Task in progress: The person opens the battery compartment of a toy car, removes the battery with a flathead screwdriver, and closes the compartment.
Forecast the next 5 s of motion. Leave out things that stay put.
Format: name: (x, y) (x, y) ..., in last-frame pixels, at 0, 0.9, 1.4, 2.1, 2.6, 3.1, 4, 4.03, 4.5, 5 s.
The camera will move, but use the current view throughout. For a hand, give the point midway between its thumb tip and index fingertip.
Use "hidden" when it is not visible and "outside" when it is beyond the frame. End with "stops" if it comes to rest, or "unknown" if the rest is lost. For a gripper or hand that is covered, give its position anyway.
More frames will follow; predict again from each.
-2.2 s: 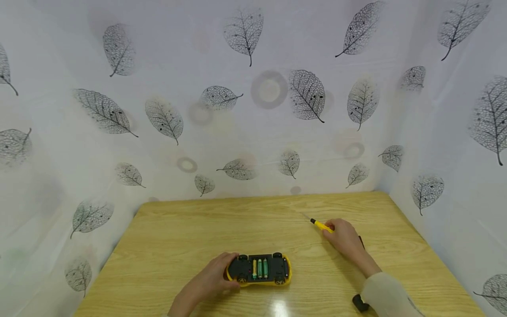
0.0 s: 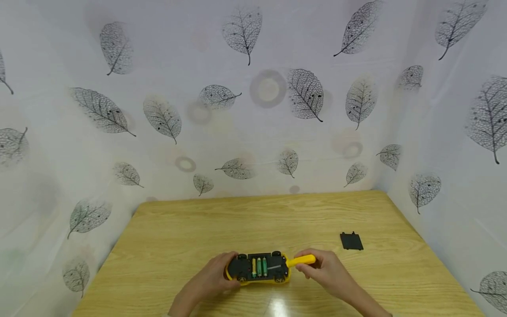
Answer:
yellow-handled screwdriver: (295, 262) (291, 267) (290, 272) (296, 282) (296, 282) (297, 278) (287, 247) (287, 247) (284, 248) (280, 245)
right hand: (295, 263) (287, 270) (287, 277) (299, 290) (300, 289) (298, 281) (286, 250) (286, 250) (282, 251) (277, 248)

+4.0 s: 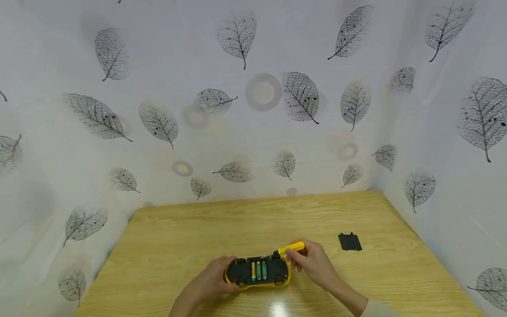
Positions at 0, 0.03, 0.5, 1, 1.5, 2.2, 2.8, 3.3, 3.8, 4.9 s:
yellow-handled screwdriver: (286, 249) (286, 249) (282, 250) (278, 247) (276, 241) (281, 241) (282, 240) (284, 239) (282, 257) (275, 265)
right hand: (285, 252) (285, 252) (281, 253) (276, 250) (276, 244) (283, 243) (283, 242) (284, 241) (280, 259) (272, 269)

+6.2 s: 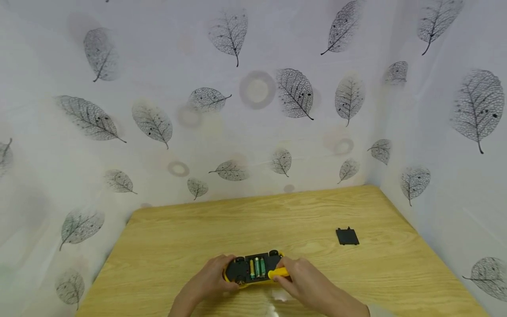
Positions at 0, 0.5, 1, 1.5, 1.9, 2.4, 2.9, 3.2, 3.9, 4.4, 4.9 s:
yellow-handled screwdriver: (274, 274) (275, 272) (272, 274) (276, 289) (278, 294) (277, 286) (276, 292) (276, 292) (277, 289) (290, 267) (304, 251)
right hand: (274, 278) (273, 275) (272, 279) (279, 299) (281, 304) (282, 296) (280, 305) (280, 305) (281, 302) (292, 280) (304, 263)

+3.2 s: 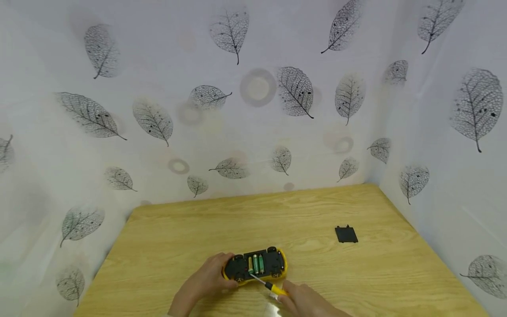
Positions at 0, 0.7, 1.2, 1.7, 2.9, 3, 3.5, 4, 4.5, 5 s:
yellow-handled screwdriver: (276, 289) (276, 286) (289, 265) (303, 248) (320, 234) (319, 233) (318, 233) (317, 232) (316, 233) (313, 235)
right hand: (279, 302) (280, 299) (291, 277) (303, 260) (324, 242) (323, 242) (322, 241) stops

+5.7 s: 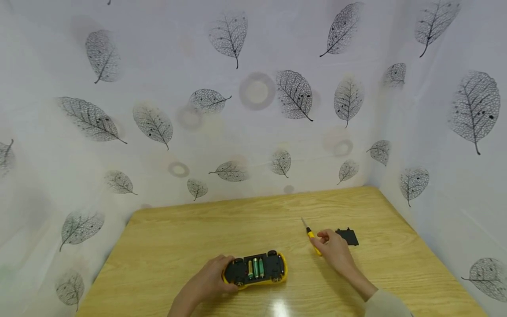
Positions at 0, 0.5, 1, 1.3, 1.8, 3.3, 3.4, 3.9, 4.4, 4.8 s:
right hand: (314, 239) (301, 239) (277, 253) (267, 262) (261, 270) (259, 272) (258, 273) (259, 270) (260, 262) (259, 260)

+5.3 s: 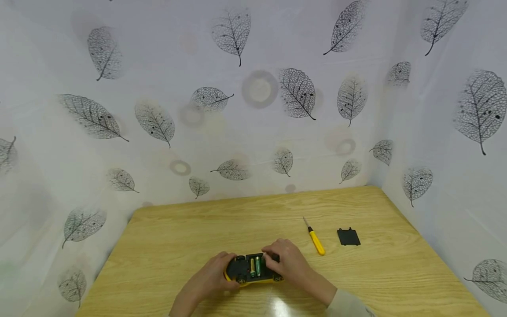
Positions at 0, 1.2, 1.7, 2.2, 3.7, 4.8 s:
green AA battery: (263, 260) (268, 254) (300, 239) (324, 244) (338, 268) (338, 269)
right hand: (262, 254) (267, 251) (299, 234) (323, 237) (333, 260) (334, 255)

